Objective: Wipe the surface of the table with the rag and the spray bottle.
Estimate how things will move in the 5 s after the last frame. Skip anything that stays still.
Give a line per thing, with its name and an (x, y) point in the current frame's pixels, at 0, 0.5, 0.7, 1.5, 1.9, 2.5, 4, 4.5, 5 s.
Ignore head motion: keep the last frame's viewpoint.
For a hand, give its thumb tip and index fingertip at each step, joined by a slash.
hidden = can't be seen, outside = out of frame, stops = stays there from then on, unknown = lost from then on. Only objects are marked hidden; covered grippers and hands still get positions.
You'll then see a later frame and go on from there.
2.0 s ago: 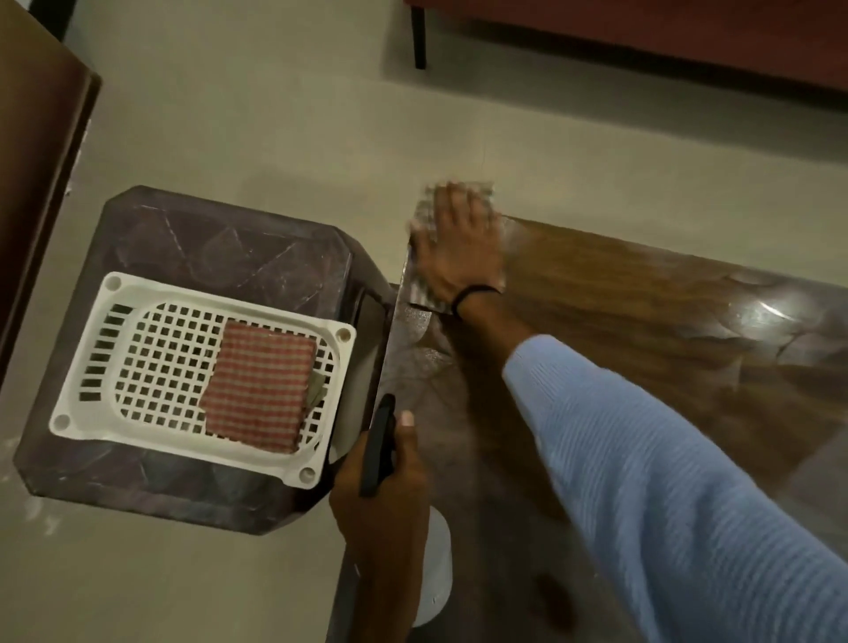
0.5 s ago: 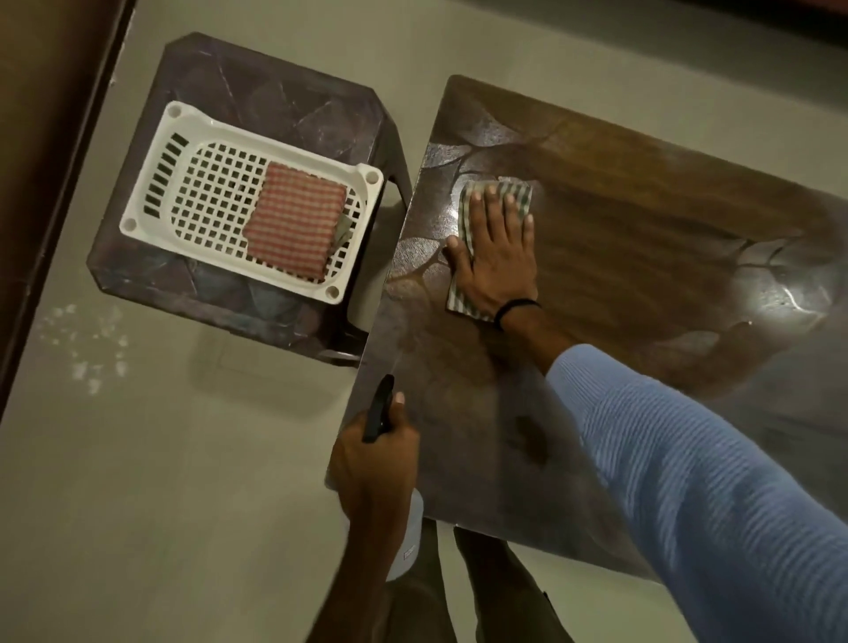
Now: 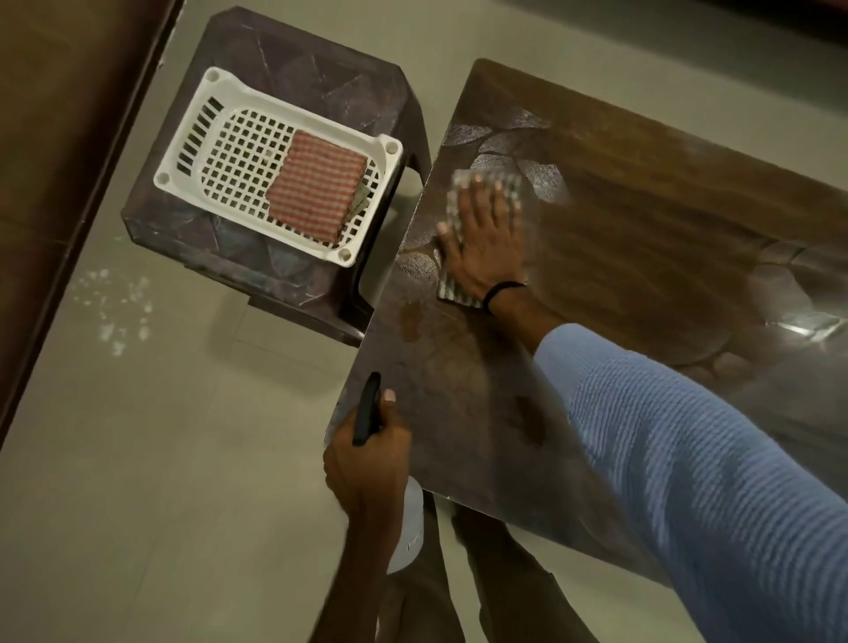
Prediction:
green and white checked rag: (480, 236) (475, 374) (430, 323) (359, 436) (521, 395) (613, 399) (705, 511) (717, 525) (794, 404)
white spray bottle with black trigger: (391, 491) (365, 556) (358, 562) (310, 571) (365, 549) (461, 549) (688, 563) (727, 523) (663, 474)
left hand: (392, 394)/(389, 418) (351, 456)/(352, 471) (347, 469)/(348, 482) (307, 471)/(307, 484) (377, 456)/(374, 463) (485, 466)/(482, 486) (727, 486)/(718, 504) (770, 451)/(768, 483) (698, 410)/(698, 433)
right hand: (446, 224)/(470, 183) (449, 375)/(449, 328) (391, 318)/(410, 274) (338, 471)/(332, 424) (513, 387)/(545, 357) (596, 387)/(633, 354) (665, 502)/(700, 467) (680, 515)/(712, 482) (785, 374)/(824, 365)

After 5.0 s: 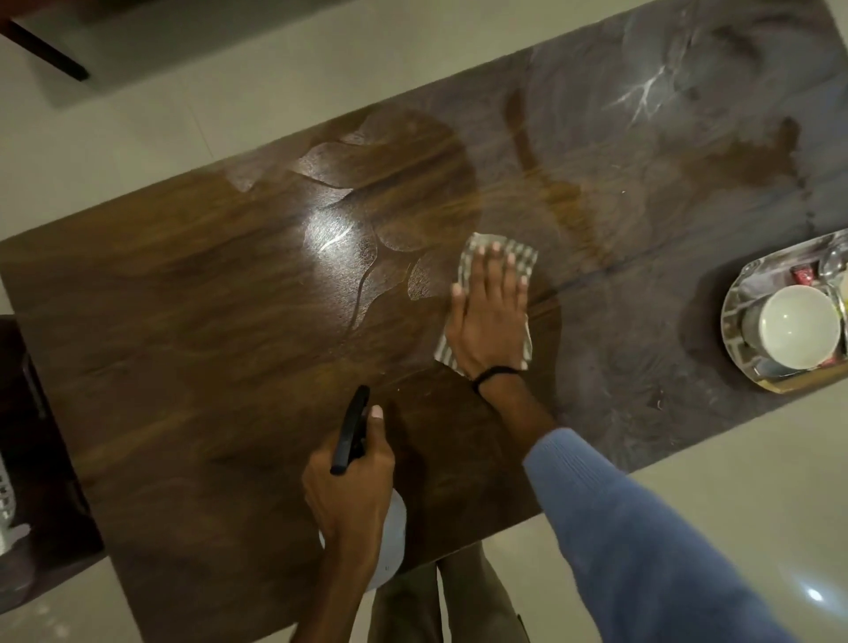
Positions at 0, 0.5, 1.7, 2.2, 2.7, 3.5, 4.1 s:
green and white checked rag: (489, 302) (494, 287) (421, 132) (464, 166) (508, 201) (512, 378) (606, 395)
white spray bottle with black trigger: (364, 510) (332, 486) (355, 369) (347, 370) (368, 388) (408, 470) (471, 470)
left hand: (376, 412)/(383, 437) (341, 392)/(348, 416) (340, 288)/(346, 305) (327, 288)/(333, 306) (352, 296)/(367, 323) (412, 372)/(416, 393) (479, 371)/(478, 390)
right hand: (462, 287)/(486, 252) (467, 275)/(491, 238) (389, 118)/(405, 77) unknown

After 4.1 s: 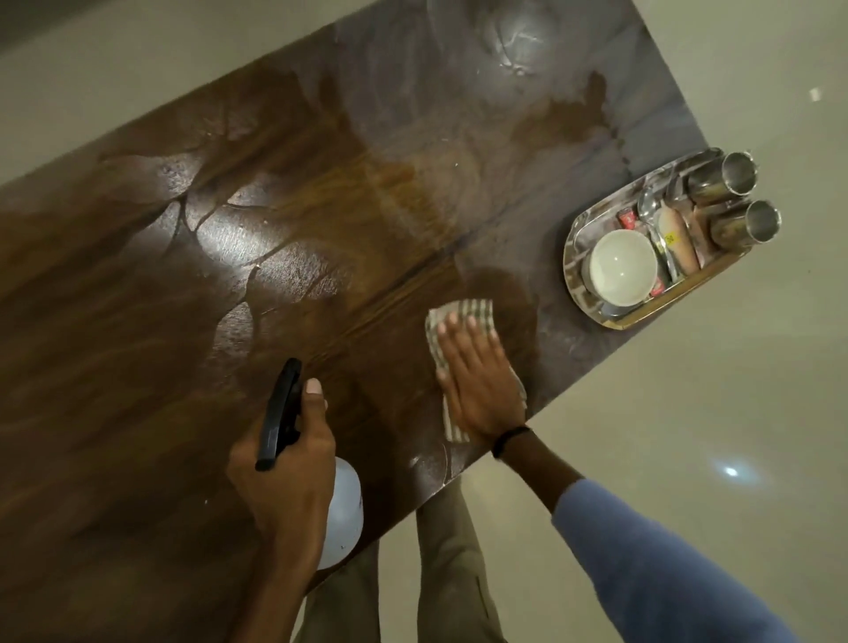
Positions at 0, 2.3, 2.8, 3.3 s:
green and white checked rag: (472, 369) hidden hidden (546, 73)
white spray bottle with black trigger: (313, 488) (341, 347) (386, 281) (450, 188)
left hand: (309, 384)/(315, 403) outside/(37, 214) unknown

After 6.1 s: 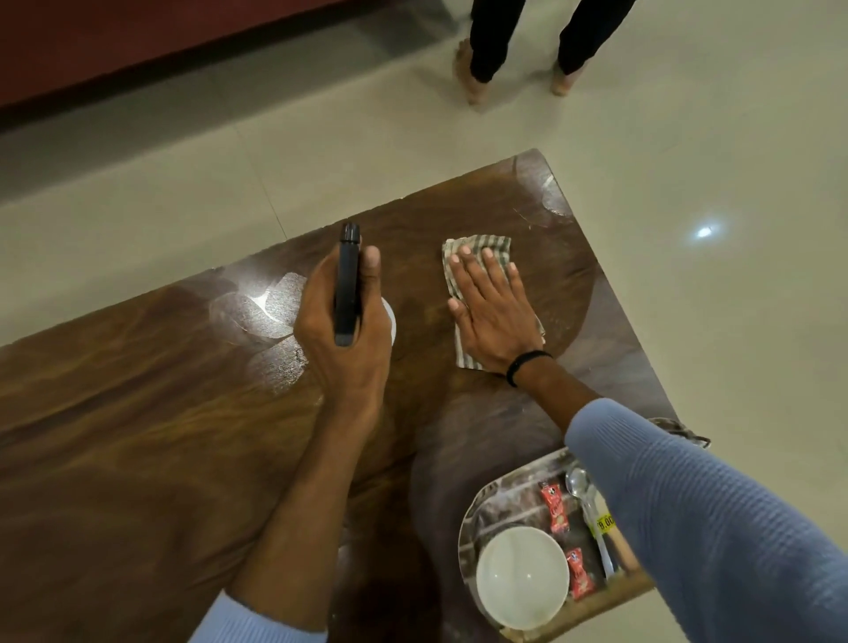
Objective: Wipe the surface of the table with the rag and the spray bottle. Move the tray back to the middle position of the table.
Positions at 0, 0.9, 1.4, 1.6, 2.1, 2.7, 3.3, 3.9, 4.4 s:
serving tray with bowl, cups, spoons and candies: (576, 537) (576, 537) (595, 531) (593, 530) (579, 532) (339, 593) (159, 567) (163, 537) (169, 531)
left hand: (360, 264)/(353, 257) (380, 445)/(350, 420) (454, 557)/(451, 538) (459, 572)/(456, 539) (454, 575)/(455, 549) outside/(189, 601) outside outside/(3, 567) outside
right hand: (456, 302)/(459, 259) (678, 332)/(662, 329) (730, 481)/(716, 476) (723, 483)/(714, 480) (715, 495)/(706, 483) (501, 507)/(488, 515) (324, 482)/(310, 491) (310, 463)/(317, 455) (314, 461)/(324, 451)

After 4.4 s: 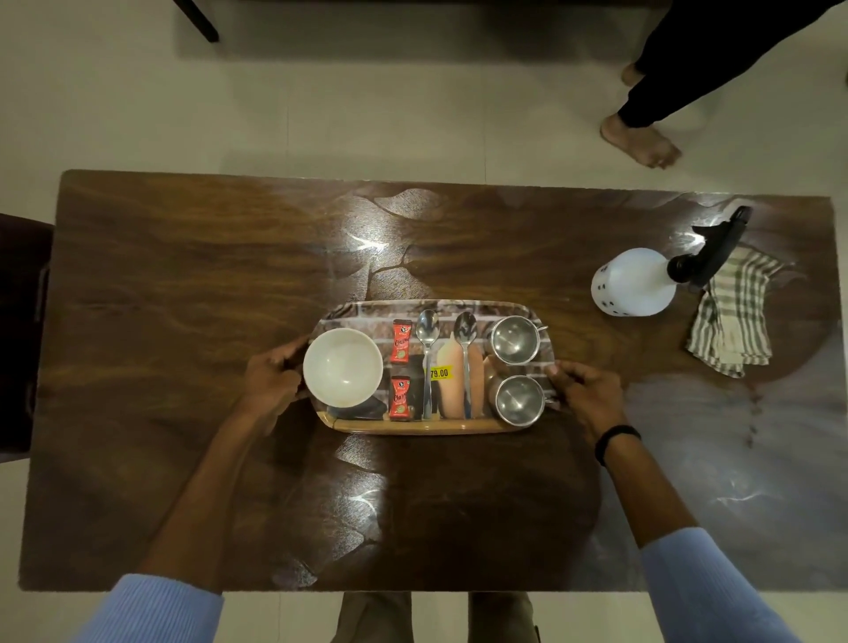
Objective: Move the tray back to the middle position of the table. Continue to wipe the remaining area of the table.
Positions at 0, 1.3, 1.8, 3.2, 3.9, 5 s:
green and white checked rag: (734, 310) (721, 307) (776, 409) (741, 356) (699, 433) (645, 534)
white spray bottle with black trigger: (645, 278) (647, 277) (703, 352) (695, 468) (637, 516) (537, 585)
left hand: (303, 376)/(312, 337) (731, 287)/(636, 250) (772, 319)/(780, 293) (773, 392)/(739, 418) (704, 438)/(672, 448) (603, 514)/(574, 500)
right hand: (550, 368)/(550, 365) (697, 295)/(723, 271) (758, 395)/(792, 378) (726, 353)/(747, 321) (678, 438)/(692, 401) (621, 554)/(626, 512)

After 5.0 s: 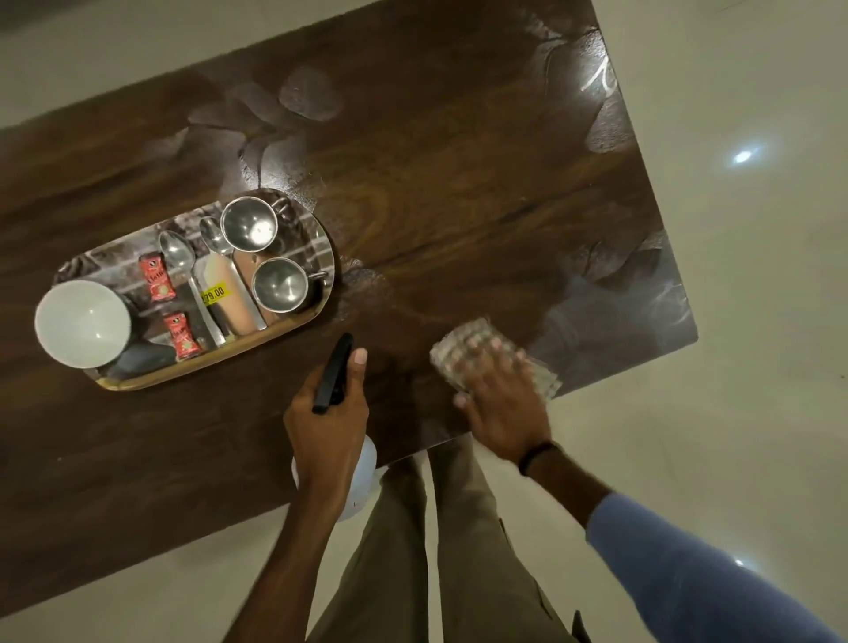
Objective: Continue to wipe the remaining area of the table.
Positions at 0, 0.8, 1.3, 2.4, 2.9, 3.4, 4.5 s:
green and white checked rag: (493, 369) (476, 344) (582, 300) (675, 300) (597, 211) (529, 256) (406, 367)
white spray bottle with black trigger: (335, 451) (365, 462) (458, 434) (543, 385) (508, 409) (410, 463) (177, 632)
left hand: (356, 357)/(352, 358) (399, 378)/(393, 374) (500, 357)/(488, 358) (583, 311)/(554, 309) (537, 326)/(540, 334) (417, 368)/(417, 371) (153, 529)/(164, 518)
right hand: (462, 394)/(458, 354) (431, 346)/(459, 309) (540, 288)/(570, 262) (625, 286)/(665, 264) (550, 199)/(578, 169) (484, 249)/(505, 214) (420, 413)/(406, 374)

